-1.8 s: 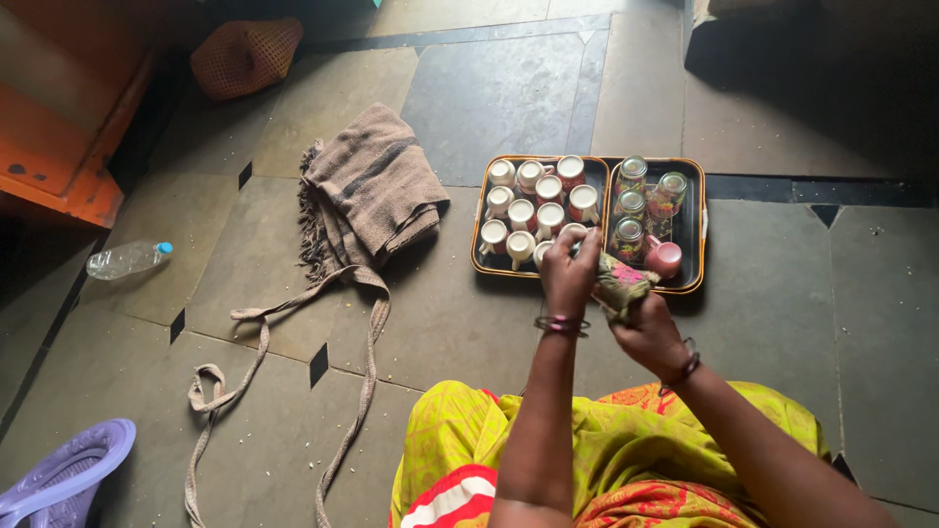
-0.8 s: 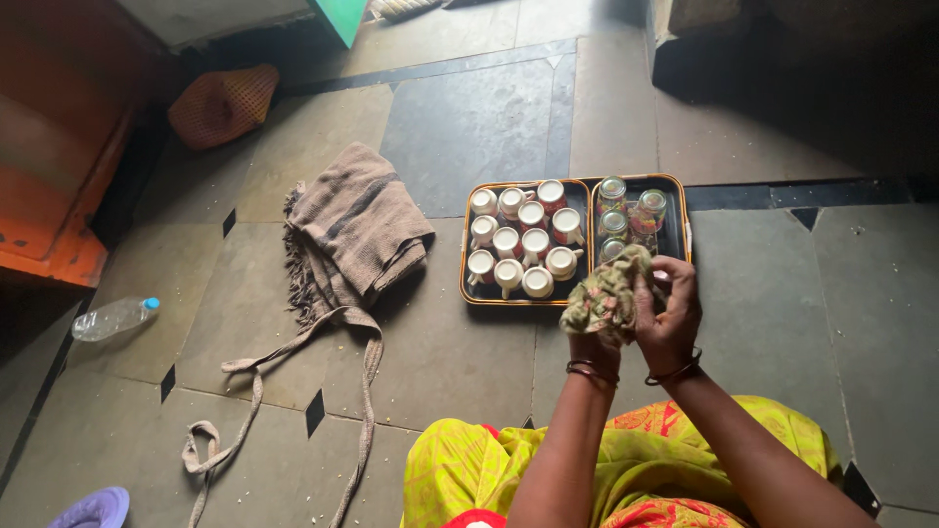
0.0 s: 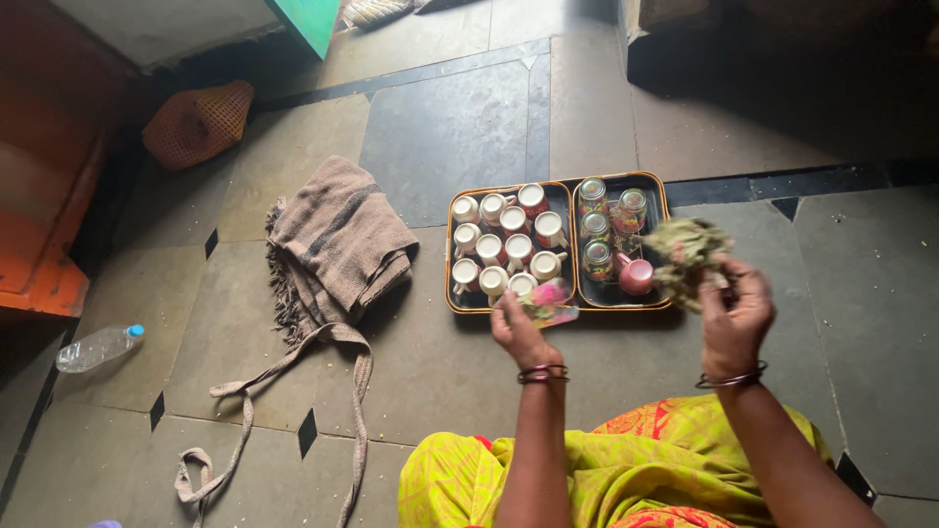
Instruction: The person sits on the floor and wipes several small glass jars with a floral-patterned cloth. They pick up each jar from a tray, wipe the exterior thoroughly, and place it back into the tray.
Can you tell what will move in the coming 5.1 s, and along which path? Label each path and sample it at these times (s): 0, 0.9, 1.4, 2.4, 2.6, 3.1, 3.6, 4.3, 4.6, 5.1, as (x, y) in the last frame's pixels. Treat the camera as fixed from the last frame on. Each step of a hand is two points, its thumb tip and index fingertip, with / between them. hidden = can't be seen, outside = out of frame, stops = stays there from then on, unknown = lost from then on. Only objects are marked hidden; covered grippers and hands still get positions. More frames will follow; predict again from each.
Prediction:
clear glass with pink flower print: (546, 304) (590, 321) (589, 325) (549, 302) (545, 294) (558, 280) (574, 292) (570, 294) (573, 289) (580, 281)
green floral wiping cloth: (687, 258) (609, 340) (604, 338) (581, 279) (578, 272) (575, 303) (576, 308) (574, 302) (579, 295) (586, 300)
left hand: (505, 293)/(515, 293) (577, 276)/(581, 284) (572, 281)/(570, 295) (516, 275)/(530, 279) (512, 270)/(525, 274) (531, 247)/(535, 252) (558, 242)/(549, 250) (567, 242)/(569, 249) (551, 244)/(558, 241) (555, 245)/(564, 255)
right hand: (702, 275)/(711, 256) (584, 392)/(572, 336) (575, 384)/(568, 336) (589, 291)/(580, 273) (576, 290)/(580, 265) (564, 339)/(558, 294) (557, 333)/(548, 295) (562, 331)/(552, 288) (574, 327)/(558, 291) (591, 321)/(564, 282)

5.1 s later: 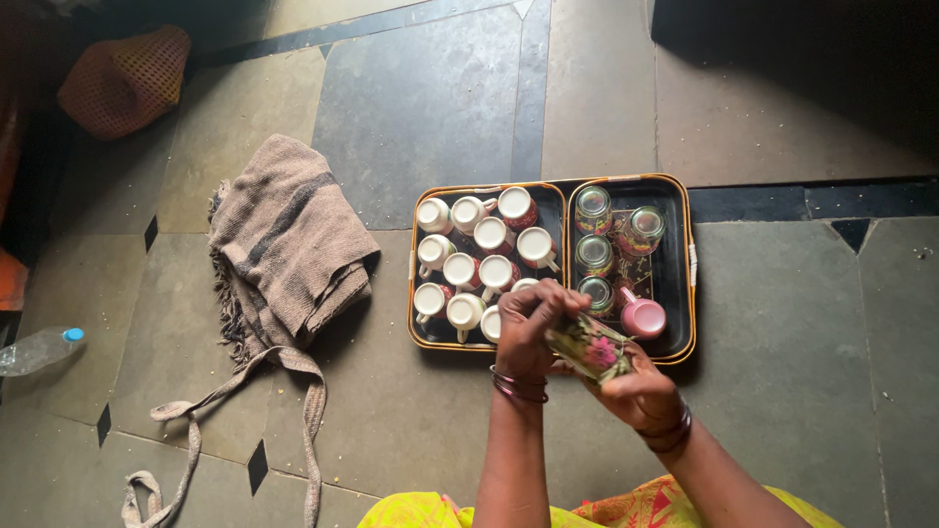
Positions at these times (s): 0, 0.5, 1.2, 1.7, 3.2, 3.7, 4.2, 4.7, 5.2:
clear glass with pink flower print: (587, 346) (568, 343) (584, 338) (584, 342) (522, 320) (599, 304) (612, 322) (575, 297) (635, 331)
green floral wiping cloth: (596, 356) (573, 356) (584, 360) (592, 349) (602, 322) (650, 313) (687, 289) (611, 296) (643, 268)
left hand: (557, 296)/(568, 308) (538, 268)/(551, 271) (570, 278)/(565, 274) (551, 294)/(562, 280) (440, 287)/(464, 282) (566, 287)/(578, 273) (636, 356)/(616, 288) (596, 298)/(569, 262) (617, 310)/(600, 271)
right hand: (599, 390)/(568, 326) (566, 380)/(554, 326) (568, 381)/(556, 345) (590, 381)/(566, 322) (605, 342)/(600, 315) (610, 332)/(616, 311) (706, 292)/(690, 255) (599, 345)/(609, 305) (667, 302)/(654, 271)

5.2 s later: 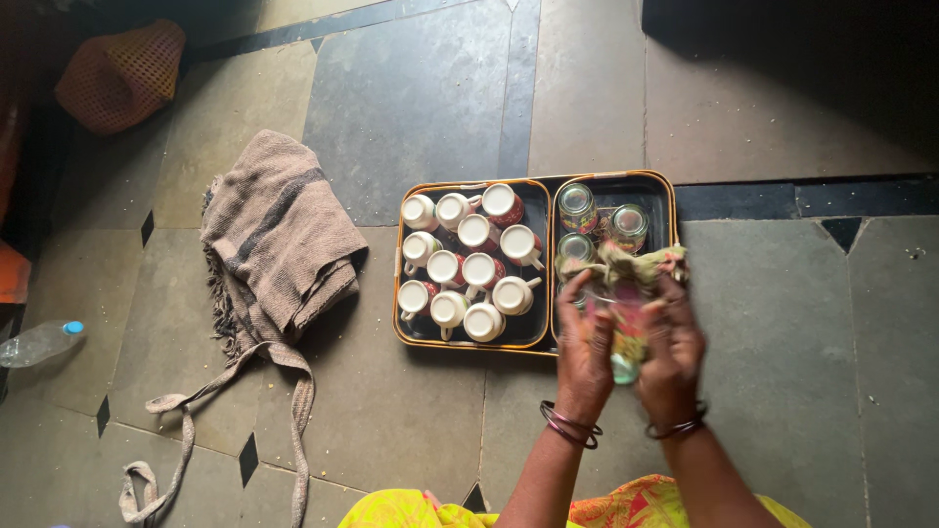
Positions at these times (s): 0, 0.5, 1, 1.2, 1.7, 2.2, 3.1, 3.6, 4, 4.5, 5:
clear glass with pink flower print: (624, 334) (551, 312) (613, 343) (543, 320) (526, 305) (631, 354) (549, 318) (630, 374) (639, 344) (596, 294) (665, 322)
green floral wiping cloth: (634, 270) (588, 317) (667, 295) (685, 311) (582, 314) (659, 296) (582, 311) (663, 303) (672, 322) (633, 302) (701, 304)
left hand: (604, 314)/(590, 272) (531, 306)/(555, 274) (587, 332)/(607, 295) (501, 308)/(534, 282) (498, 303)/(508, 271) (600, 310)/(634, 301) (514, 298)/(530, 265) (631, 338)/(640, 308) (677, 349)/(643, 307) (539, 302)/(551, 272) (642, 304)/(624, 294)
right hand: (656, 305)/(645, 272) (559, 373)/(558, 343) (718, 295)/(692, 276) (739, 284)/(702, 261) (553, 372)/(558, 334) (648, 321)/(655, 321) (561, 358)/(576, 321) (664, 332)/(667, 327) (674, 329)/(681, 331) (634, 329)/(648, 320) (719, 311)/(713, 320)

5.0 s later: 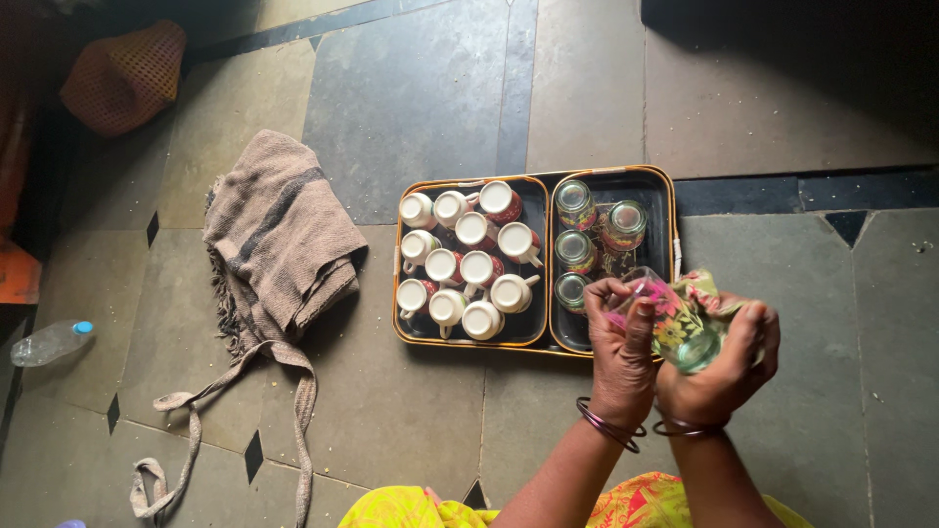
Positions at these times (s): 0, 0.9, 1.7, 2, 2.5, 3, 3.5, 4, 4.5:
clear glass with pink flower print: (668, 318) (614, 335) (592, 306) (589, 311) (611, 311) (603, 307) (544, 290) (607, 305) (627, 299)
green floral wiping cloth: (704, 301) (631, 306) (620, 317) (613, 333) (624, 330) (616, 321) (647, 282) (620, 310) (629, 302)
left hand: (643, 301)/(626, 290) (651, 368)/(581, 248) (599, 298)/(578, 268) (578, 261)/(559, 271) (604, 243)/(600, 250) (594, 243)/(592, 241) (506, 240)/(513, 243) (579, 238)/(592, 249) (614, 231)/(640, 246)
right hand: (723, 308)/(717, 316) (654, 309)/(660, 302) (648, 320)/(608, 306) (571, 379)/(577, 319) (600, 365)/(600, 299) (611, 352)/(582, 291) (648, 320)/(677, 286) (585, 381)/(597, 322) (618, 374)/(616, 286)

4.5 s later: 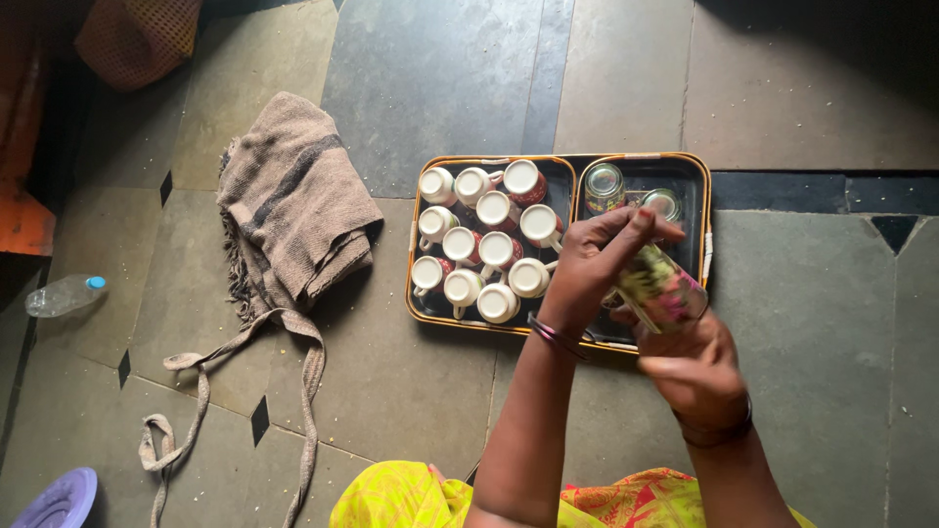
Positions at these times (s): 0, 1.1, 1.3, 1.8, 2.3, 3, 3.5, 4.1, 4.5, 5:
clear glass with pink flower print: (656, 285) (622, 285) (625, 286) (629, 279) (637, 276) (651, 285) (680, 286) (678, 277) (659, 295) (658, 275)
green floral wiping cloth: (657, 287) (637, 291) (624, 282) (629, 274) (648, 283) (661, 293) (697, 289) (708, 283) (710, 290) (755, 270)
left hand: (648, 211)/(674, 229) (631, 205)/(630, 202) (627, 230)/(640, 211) (631, 208)/(635, 200) (628, 206)/(628, 202) (654, 254)/(638, 253) (682, 260)/(663, 254) (684, 289)/(666, 241) (667, 336)/(656, 266) (677, 305)/(640, 249)
right hand: (641, 362)/(645, 270) (589, 354)/(602, 278) (646, 372)/(623, 259) (605, 360)/(607, 274) (604, 329)/(615, 274) (645, 326)/(642, 288) (690, 313)/(689, 288) (712, 309)/(717, 298) (705, 309)/(721, 306) (722, 285)/(760, 267)

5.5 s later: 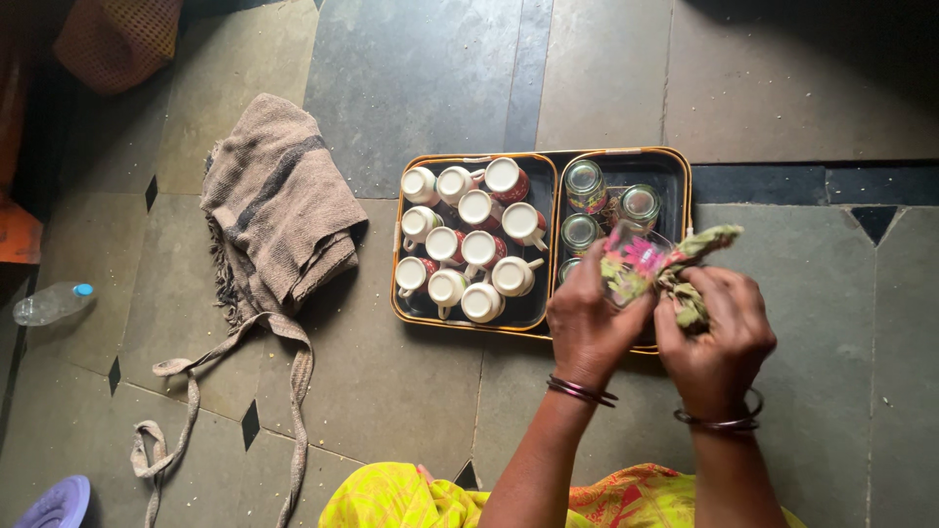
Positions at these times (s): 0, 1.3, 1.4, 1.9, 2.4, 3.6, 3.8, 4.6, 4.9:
clear glass with pink flower print: (632, 265) (665, 278) (665, 277) (668, 279) (667, 279) (675, 303) (689, 299) (629, 245) (656, 268)
green floral wiping cloth: (687, 279) (714, 321) (714, 320) (717, 320) (717, 320) (715, 274) (760, 268) (657, 274) (706, 272)
left hand: (652, 288)/(605, 235) (674, 313)/(654, 235) (676, 310)/(651, 236) (673, 313)/(654, 236) (675, 311)/(651, 235) (687, 324)/(681, 255) (705, 332)/(680, 264) (615, 243)/(627, 215) (668, 281)/(669, 239)
right hand: (667, 296)/(682, 273) (715, 289)/(714, 289) (715, 292)/(713, 288) (714, 289)/(713, 289) (711, 286)/(712, 286) (709, 279)/(726, 251) (767, 270)/(768, 254) (626, 320)/(644, 290) (674, 302)/(724, 265)

